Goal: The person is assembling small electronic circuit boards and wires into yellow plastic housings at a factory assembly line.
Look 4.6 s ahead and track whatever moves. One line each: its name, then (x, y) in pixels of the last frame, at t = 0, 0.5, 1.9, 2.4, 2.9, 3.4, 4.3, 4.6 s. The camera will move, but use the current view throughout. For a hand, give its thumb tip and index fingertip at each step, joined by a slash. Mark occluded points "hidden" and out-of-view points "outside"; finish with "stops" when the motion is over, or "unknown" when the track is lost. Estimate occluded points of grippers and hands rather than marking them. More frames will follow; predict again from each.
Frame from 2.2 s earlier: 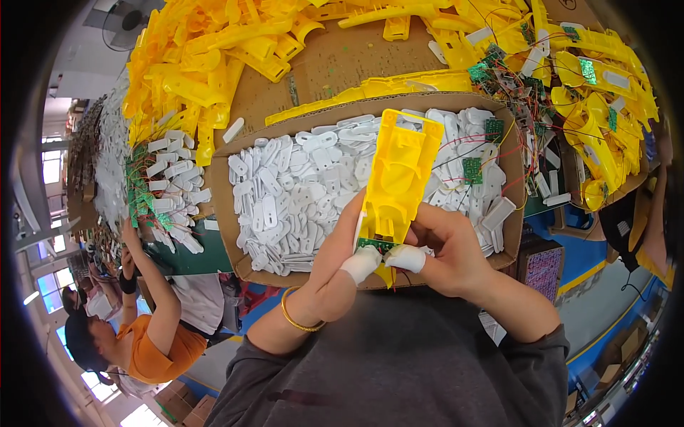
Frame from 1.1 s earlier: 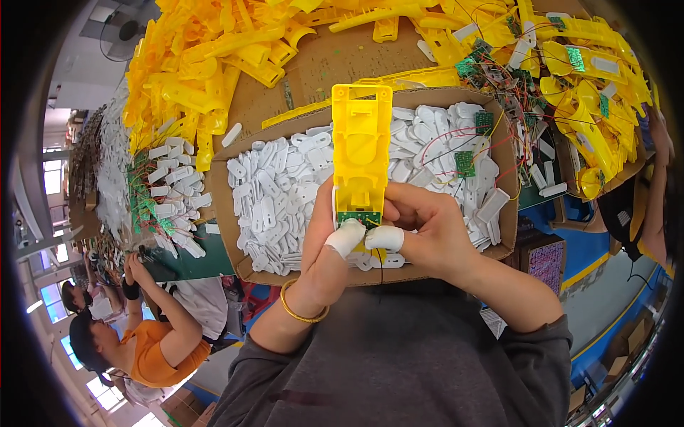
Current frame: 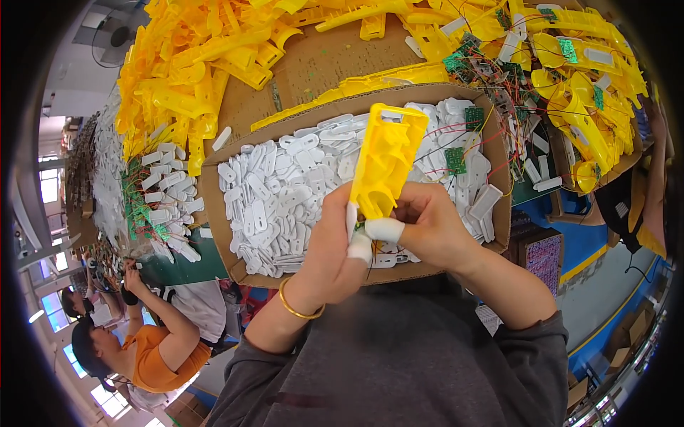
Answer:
yellow plastic housing: (385, 171) (369, 153) hidden hidden hidden hidden hidden hidden
yellow plastic housing: hidden hidden (147, 81) (319, 227) (339, 212) (361, 228) (273, 222) (289, 219)
green circuit board with wires: (361, 225) (366, 199) hidden hidden hidden hidden hidden hidden
green circuit board with wires: (455, 161) (455, 161) (455, 161) (455, 161) (455, 161) (455, 161) (383, 214) (355, 233)
white plastic switch cover: hidden hidden hidden (383, 192) (386, 244) (365, 270) (297, 258) (302, 240)
left hand: (359, 233)/(362, 185) (328, 163)/(370, 146) (160, 95)/(144, 92) (321, 243)/(338, 222) (330, 218)/(353, 208) (384, 250)/(379, 215) (338, 266)/(316, 213) (332, 248)/(321, 212)
right hand: (371, 230)/(357, 204) (377, 206)/(359, 168) (432, 174)/(404, 163) (401, 191)/(384, 179) (395, 231)/(385, 237) (387, 268)/(381, 268) (351, 269)/(346, 241) (354, 242)/(338, 216)

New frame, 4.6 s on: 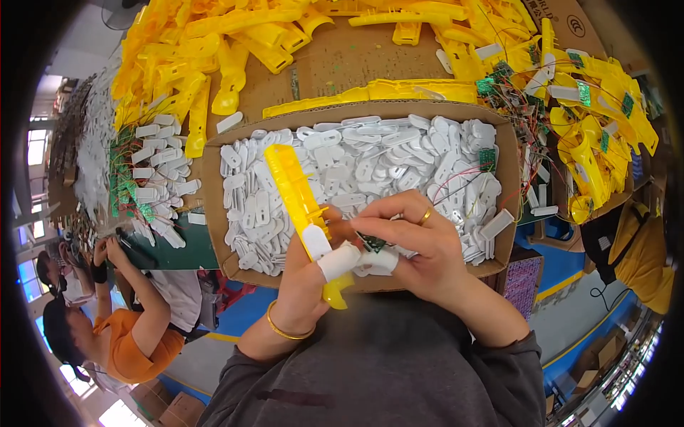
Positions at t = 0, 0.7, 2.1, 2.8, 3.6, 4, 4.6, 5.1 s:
yellow plastic housing: (303, 219) (345, 205) (379, 199) (430, 194) (446, 174) hidden hidden hidden
yellow plastic housing: (230, 80) (230, 80) (230, 80) (230, 80) (230, 80) (230, 80) (197, 72) (307, 222)
green circuit board with wires: (373, 241) (417, 224) (383, 242) (412, 249) (438, 237) hidden hidden hidden
white plastic switch cover: (316, 242) (371, 245) (359, 238) (397, 235) (421, 227) hidden hidden hidden
left hand: (349, 254)/(337, 215) (399, 251)/(368, 211) (352, 205)/(390, 190) (403, 258)/(415, 198) (427, 257)/(433, 186) (232, 104)/(239, 87) (193, 89)/(205, 75) (310, 256)/(335, 204)
right hand: (372, 251)/(364, 223) (418, 245)/(410, 223) (398, 251)/(391, 225) (440, 229)/(439, 195) (442, 230)/(428, 205) (656, 161)/(658, 146) (454, 201)/(434, 186) (414, 232)/(407, 229)

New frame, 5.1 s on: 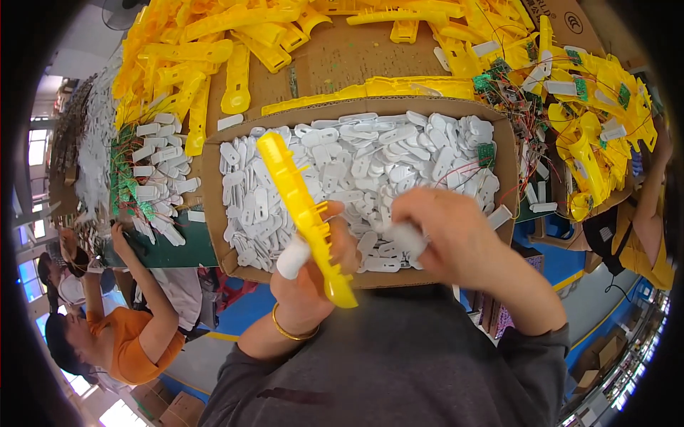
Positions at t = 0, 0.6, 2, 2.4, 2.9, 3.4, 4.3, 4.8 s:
yellow plastic housing: (305, 217) (365, 206) (367, 220) (317, 217) (302, 221) (344, 198) (394, 194) (436, 205)
green circuit board with wires: (486, 155) (486, 155) (486, 149) (430, 214) (383, 230) (384, 243) (384, 233) (404, 257)
white plastic switch cover: (393, 232) (387, 253) (372, 251) (343, 255) (337, 252) (345, 228) (366, 221) (388, 235)
left hand: (307, 251)/(333, 199) (384, 234)/(378, 208) (397, 262)/(385, 223) (385, 259)/(366, 216) (371, 244)/(348, 225) (323, 201)/(372, 190) (379, 238)/(386, 194) (398, 267)/(408, 195)
right hand: (411, 228)/(404, 224) (393, 246)/(383, 249) (498, 164)/(495, 152) (427, 221)/(436, 198) (400, 237)/(391, 219) (381, 262)/(391, 231) (392, 250)/(392, 224) (409, 275)/(399, 235)

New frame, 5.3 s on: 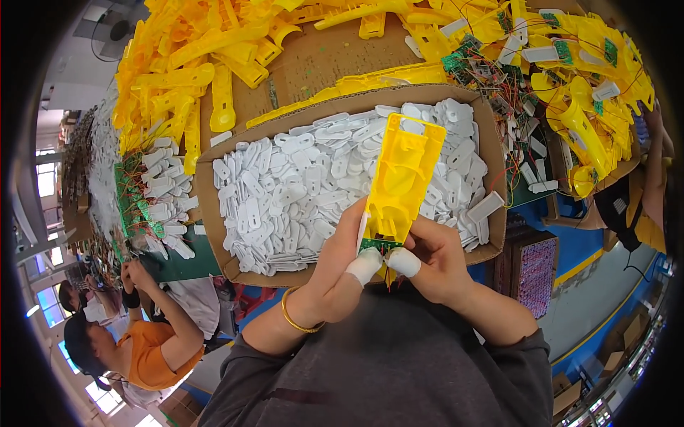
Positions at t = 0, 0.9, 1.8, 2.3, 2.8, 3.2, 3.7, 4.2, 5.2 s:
yellow plastic housing: (401, 190) (402, 178) (387, 167) hidden (571, 41) hidden hidden hidden hidden
yellow plastic housing: (192, 137) (192, 137) (192, 137) (192, 137) (185, 141) (159, 151) (281, 210) (304, 208) (363, 240)
green circuit board with wires: (379, 248) (374, 233) (382, 211) hidden hidden hidden hidden hidden hidden
white plastic switch cover: hidden hidden hidden hidden hidden hidden hidden (342, 242) (361, 273)
left hand: (371, 255)/(378, 198) (368, 243)/(373, 187) (344, 184)/(387, 167) (315, 232)/(324, 208) (191, 142)/(184, 146) (166, 167)/(171, 142) (293, 241)/(298, 200) (293, 210)/(334, 202) (389, 291)/(373, 239)
right hand: (387, 257)/(377, 232) (383, 241)/(370, 217) (401, 217)/(380, 183) unknown

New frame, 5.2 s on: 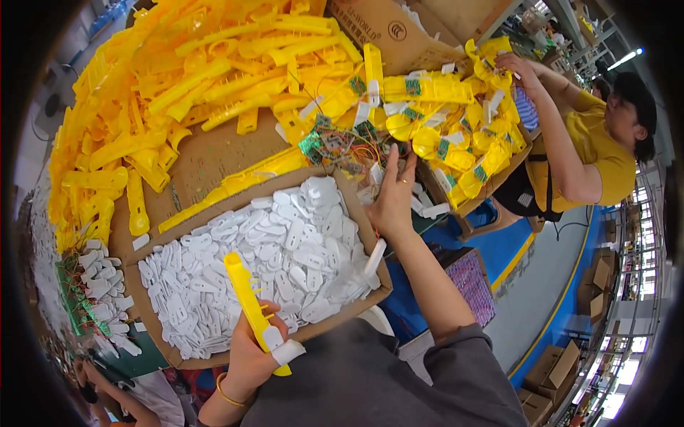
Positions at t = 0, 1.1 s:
yellow plastic housing: (254, 312) (226, 306)
white plastic switch cover: (273, 338) (252, 333)
tangled bundle of wired circuit boards: (353, 152) (297, 145)
left hand: (300, 348)/(275, 309) (282, 343)/(254, 304)
right hand: (362, 197)/(397, 148) (325, 176)/(337, 146)

